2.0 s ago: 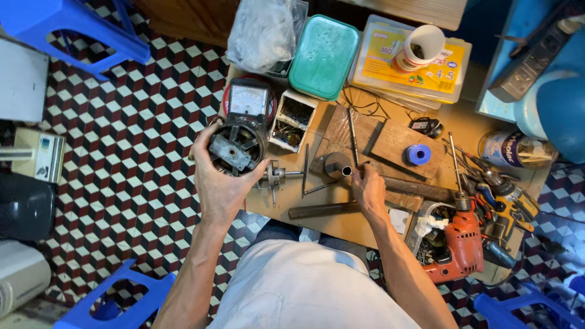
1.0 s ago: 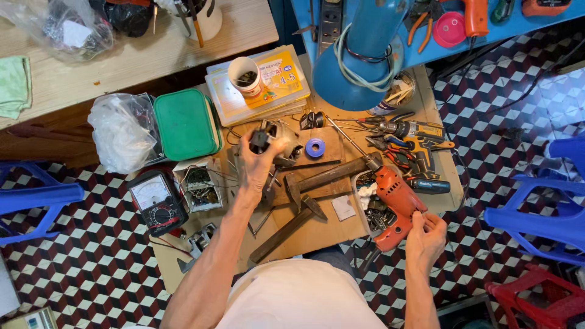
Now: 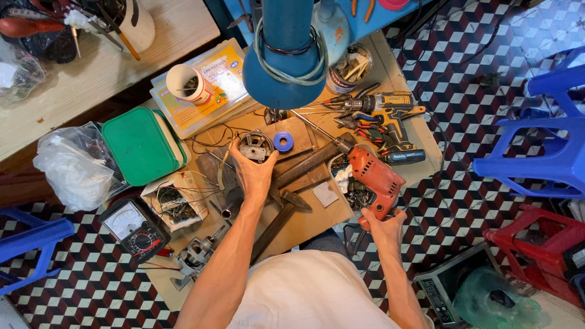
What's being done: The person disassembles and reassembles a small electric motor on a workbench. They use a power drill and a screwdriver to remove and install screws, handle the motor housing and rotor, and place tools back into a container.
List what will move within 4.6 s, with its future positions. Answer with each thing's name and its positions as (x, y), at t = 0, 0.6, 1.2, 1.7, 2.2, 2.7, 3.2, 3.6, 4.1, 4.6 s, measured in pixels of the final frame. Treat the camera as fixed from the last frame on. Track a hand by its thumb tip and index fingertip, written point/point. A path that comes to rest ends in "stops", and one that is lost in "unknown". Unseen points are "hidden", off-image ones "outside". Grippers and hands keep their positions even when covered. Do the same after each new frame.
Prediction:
red corded power drill: (376, 178) (377, 173) (376, 184) (404, 223) (397, 203) (412, 146) (396, 141) (373, 148) (376, 160) (376, 167)
long steel drill bit: (314, 126) (314, 126) (310, 131) (322, 150) (275, 163) (279, 150) (276, 107) (260, 113) (259, 121) (269, 120)
left hand: (277, 151)/(236, 138) (298, 172)/(281, 161) (318, 130)/(327, 135) (334, 153)/(344, 158) (283, 164)/(299, 157) (278, 146)/(296, 135) (278, 110)/(301, 94) (256, 121)/(282, 99) (267, 124)/(290, 111) (278, 126)/(300, 123)
right hand: (364, 210)/(394, 211) (365, 208)/(391, 212) (373, 205)/(392, 207) (424, 253)/(405, 232) (451, 235)/(408, 213) (457, 141)/(416, 137) (436, 138)/(398, 131) (410, 139)/(380, 136) (408, 151)/(374, 153) (410, 160)/(377, 162)

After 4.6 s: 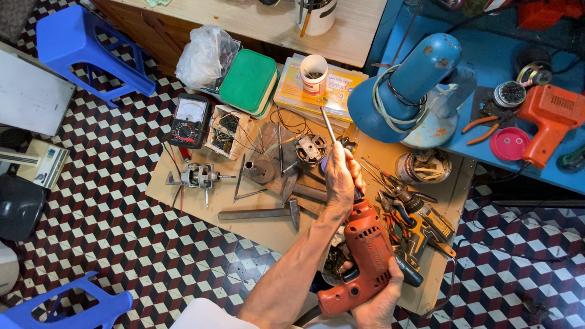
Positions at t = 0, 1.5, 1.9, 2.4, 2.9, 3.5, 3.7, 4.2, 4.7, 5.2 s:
red corded power drill: (368, 245) (371, 244) (369, 242) (359, 230) (347, 215) (350, 212) (353, 208) (355, 218) (356, 231) (356, 238)
long steel drill bit: (332, 135) (328, 127) (327, 125) (322, 116) (310, 99) (309, 102) (313, 107) (314, 116) (321, 122) (315, 132)
left hand: (333, 144)/(348, 158) (324, 141)/(346, 156) (324, 140)/(346, 153) (318, 130)/(339, 142) (307, 115)/(328, 127) (319, 118)/(334, 126) (347, 137)/(346, 145) (357, 154)/(355, 169) (362, 167)/(356, 178) (357, 173)/(354, 183)
right hand: (395, 259)/(372, 240) (402, 260)/(371, 244) (399, 257)/(366, 242) (389, 241)/(350, 231) (377, 225)/(338, 218) (375, 219)/(342, 212) (378, 217)/(345, 211) (382, 229)/(353, 219) (381, 244)/(349, 234) (383, 250)/(347, 244)

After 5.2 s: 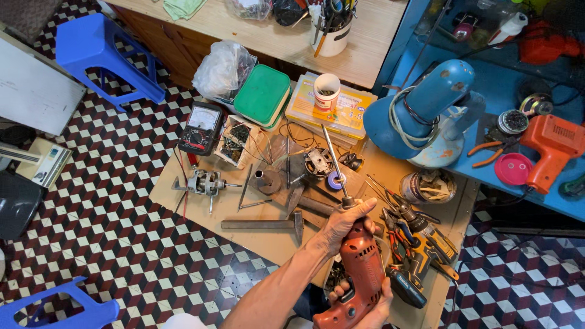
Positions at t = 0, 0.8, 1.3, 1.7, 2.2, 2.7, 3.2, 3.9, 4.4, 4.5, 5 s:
round metal motor housing with wires: (318, 163) (321, 165) (324, 170) (322, 171) (324, 170) stops
red corded power drill: (363, 265) (426, 285) (390, 259) (382, 248) (367, 157) (365, 147) (369, 156) (370, 154) (366, 158) (364, 158) (359, 157)
long steel drill bit: (334, 159) (360, 186) (332, 180) (328, 179) (311, 154) (310, 151) (311, 154) (312, 153) (312, 155) (311, 154) (308, 152)
left hand: (372, 203)/(368, 211) (323, 185)/(311, 168) (331, 184)/(319, 158) (331, 186)/(320, 162) (335, 184)/(322, 162) (336, 186)/(323, 162) stops
right hand: (391, 280)/(354, 270) (444, 305)/(440, 280) (390, 275)/(415, 263) (377, 261)/(407, 247) (360, 168)/(385, 145) (356, 154)/(375, 141) (359, 159)/(383, 147) (359, 159)/(384, 147) (357, 162)/(384, 153) (355, 162)/(381, 154) (348, 161)/(375, 152)

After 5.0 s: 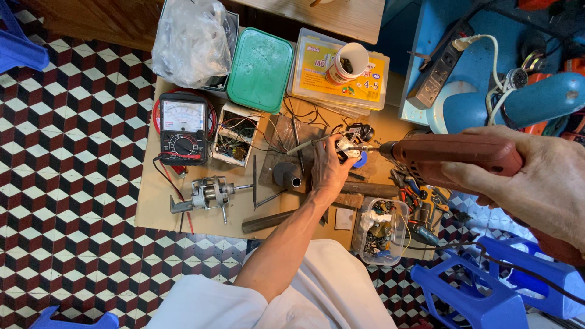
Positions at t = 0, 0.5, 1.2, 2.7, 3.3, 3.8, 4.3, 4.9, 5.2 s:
red corded power drill: (454, 159) (455, 161) (450, 157) (448, 154) (447, 155) (448, 155) (445, 156) (438, 154) (442, 152)
right hand: (452, 170)/(466, 149) (451, 173)/(466, 152) (449, 173)/(464, 151) (438, 170)/(450, 146) (448, 169)/(466, 147) (451, 165)/(467, 144) (442, 169)/(456, 143) (435, 166)/(450, 145) (440, 162)/(458, 147)

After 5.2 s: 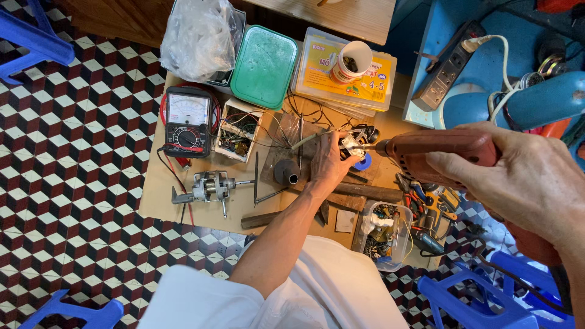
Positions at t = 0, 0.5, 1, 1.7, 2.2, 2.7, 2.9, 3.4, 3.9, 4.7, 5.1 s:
red corded power drill: (441, 153) (426, 156) (440, 154) (420, 157) (425, 154) (418, 156) (423, 156) (442, 160) (460, 162) (486, 261) (427, 263)
long steel drill bit: (366, 146) (363, 147) (369, 147) (364, 150) (363, 149) (362, 149) (364, 150) (369, 151) (372, 151) (367, 151) (352, 178)
left hand: (360, 160)/(343, 133) (360, 158)/(343, 133) (365, 156)/(342, 130) (364, 156)/(341, 133) (364, 156)/(339, 134) (364, 156)/(339, 134) (364, 155)/(339, 134) (365, 156)/(340, 136) (364, 155)/(339, 135) (360, 181)/(348, 156) (382, 177)/(391, 200)
right hand: (438, 162)/(460, 148) (422, 164)/(437, 146) (433, 159)/(442, 143) (417, 163)/(430, 145) (423, 162)/(439, 145) (415, 163)/(431, 149) (424, 163)/(441, 150) (442, 167)/(463, 152) (457, 169)/(475, 148) (518, 280)/(509, 253) (459, 290)/(437, 258)

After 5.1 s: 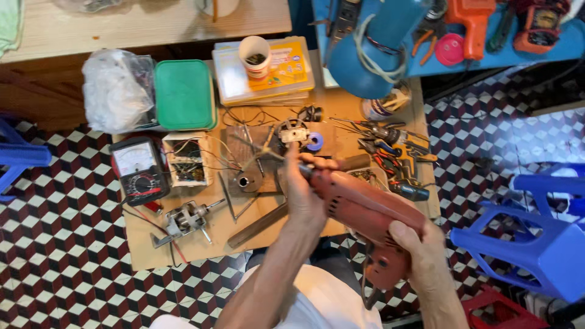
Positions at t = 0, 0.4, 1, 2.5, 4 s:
red corded power drill: (367, 210) (374, 263) (414, 236) (440, 226) (417, 206)
long steel drill bit: (279, 157) (242, 178) (288, 183) (348, 164) (355, 215)
clear plastic tub of screws and parts: (361, 178) (361, 178) (361, 178) (361, 178) (361, 204)
left hand: (291, 144)/(309, 163) (306, 192)/(317, 213) (371, 190)/(377, 203) (356, 190)/(348, 189) (346, 213)/(340, 216)
right hand: (407, 226)/(392, 205) (388, 228)/(350, 233) (457, 231)/(415, 217) (472, 225)/(444, 216) (441, 207)/(426, 208)

